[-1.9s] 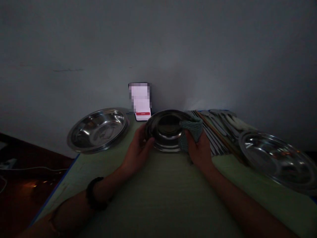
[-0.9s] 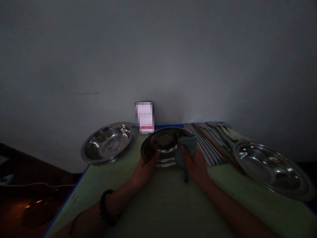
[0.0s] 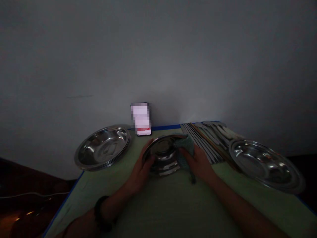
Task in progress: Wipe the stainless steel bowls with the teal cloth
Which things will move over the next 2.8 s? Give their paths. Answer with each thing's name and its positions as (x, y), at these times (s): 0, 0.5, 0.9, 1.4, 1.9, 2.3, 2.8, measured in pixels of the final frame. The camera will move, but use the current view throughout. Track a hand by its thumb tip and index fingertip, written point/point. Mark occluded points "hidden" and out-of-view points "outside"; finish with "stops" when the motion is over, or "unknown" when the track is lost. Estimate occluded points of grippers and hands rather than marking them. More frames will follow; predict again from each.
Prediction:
stainless steel bowl: (166, 155) (165, 152) (167, 153) (166, 152) (164, 149) (169, 154) (175, 151)
teal cloth: (185, 152) (184, 155) (187, 145) (188, 150) (183, 156) (189, 150) (195, 139)
left hand: (155, 154)/(154, 142) (157, 153)/(159, 148) (160, 156)/(157, 145) (155, 154)/(147, 138) (160, 155)/(154, 145) (159, 160)/(154, 140) (162, 164)/(157, 142)
right hand: (181, 147)/(179, 146) (181, 147)/(179, 155) (186, 145)/(182, 143) (184, 146)/(181, 144) (181, 148)/(177, 151) (184, 145)/(183, 146) (191, 140)/(187, 141)

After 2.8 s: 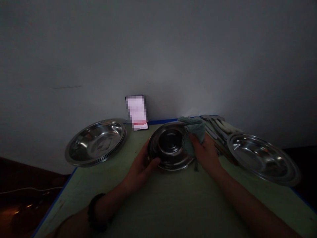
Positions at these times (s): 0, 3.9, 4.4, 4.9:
stainless steel bowl: (172, 146) hidden (165, 148) (161, 148)
teal cloth: (193, 133) (170, 147) (163, 158) (163, 161)
right hand: (189, 134)/(184, 135) (163, 162)/(168, 142) (153, 177)/(150, 157) (168, 167)/(157, 160)

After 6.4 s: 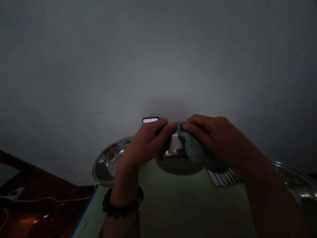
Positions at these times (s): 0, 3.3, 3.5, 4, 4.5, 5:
stainless steel bowl: (179, 152) (184, 139) (179, 158) (175, 123) (191, 149) (175, 131)
teal cloth: (197, 147) (204, 130) (193, 143) (212, 125) (218, 136) (204, 128)
left hand: (176, 127)/(169, 142) (151, 122)/(162, 129) (174, 132)/(171, 145) (144, 117)/(156, 127) (171, 124)/(172, 137) (151, 116)/(158, 128)
right hand: (183, 126)/(189, 138) (191, 115)/(189, 124) (178, 128)/(185, 138) (201, 110)/(182, 117) (199, 121)/(201, 127) (198, 117)/(191, 120)

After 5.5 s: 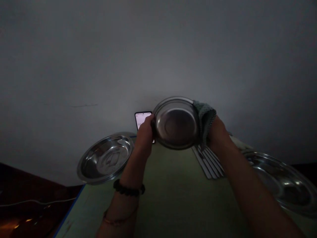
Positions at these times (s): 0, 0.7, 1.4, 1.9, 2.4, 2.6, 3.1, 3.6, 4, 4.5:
stainless steel bowl: (177, 123) (172, 124) (160, 118) (163, 119) (166, 119) (161, 113) (163, 136) (168, 114) (173, 115) (179, 119)
teal cloth: (205, 120) (193, 121) (176, 121) (183, 124) (173, 123) (169, 123) (176, 128) (185, 128) (196, 123) (191, 118)
left hand: (153, 113)/(158, 119) (146, 108)/(153, 123) (140, 106)/(150, 109) (175, 114)/(177, 132) (140, 115)/(152, 106) (142, 112)/(159, 108) (158, 112)/(159, 131) (159, 107)/(169, 115) (166, 127)/(171, 124) (177, 126)/(174, 103)

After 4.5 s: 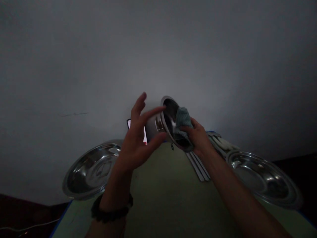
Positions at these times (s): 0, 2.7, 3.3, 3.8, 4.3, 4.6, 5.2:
stainless steel bowl: (171, 124) (160, 126) (151, 123) (166, 125) (166, 142) (167, 118) (163, 125)
teal cloth: (182, 123) (160, 134) (167, 125) (176, 129) (178, 132) (174, 129) (177, 128)
left hand: (167, 133)/(164, 111) (142, 118)/(148, 119) (135, 116)/(142, 116) (157, 126)/(152, 114) (155, 141)/(156, 122) (162, 132)/(149, 107) (155, 130)/(148, 112)
right hand: (180, 127)/(180, 116) (153, 149)/(154, 151) (175, 127)/(174, 124) (177, 126)/(179, 124) (177, 126)/(180, 126) (174, 127)/(175, 123) (176, 124)/(175, 123)

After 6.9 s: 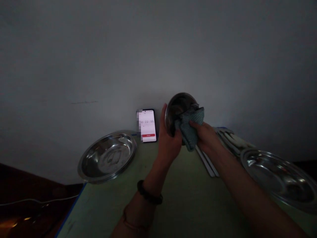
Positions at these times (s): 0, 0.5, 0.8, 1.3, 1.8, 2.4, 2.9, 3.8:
stainless steel bowl: (182, 118) (181, 152) (172, 149) (169, 122) (207, 143) (202, 154) (195, 149) (256, 151)
teal cloth: (190, 126) (191, 141) (186, 137) (180, 169) stops
stack of small steel bowls: (279, 178) (279, 178) (279, 178) (279, 178) (276, 173) (267, 156) (204, 143) (268, 148)
left hand: (178, 128)/(167, 105) (172, 147)/(184, 134) (158, 145)/(169, 138) (160, 123)/(160, 117) (196, 141)/(197, 131) (194, 136)/(196, 140) (185, 131)/(194, 139) (251, 177)/(248, 166)
right hand: (189, 121)/(189, 120) (189, 134)/(188, 135) (184, 130)/(185, 134) (194, 156)/(189, 139) (265, 160)/(261, 153) (252, 137)/(251, 142) (209, 129)/(203, 126) (273, 144)/(269, 145)

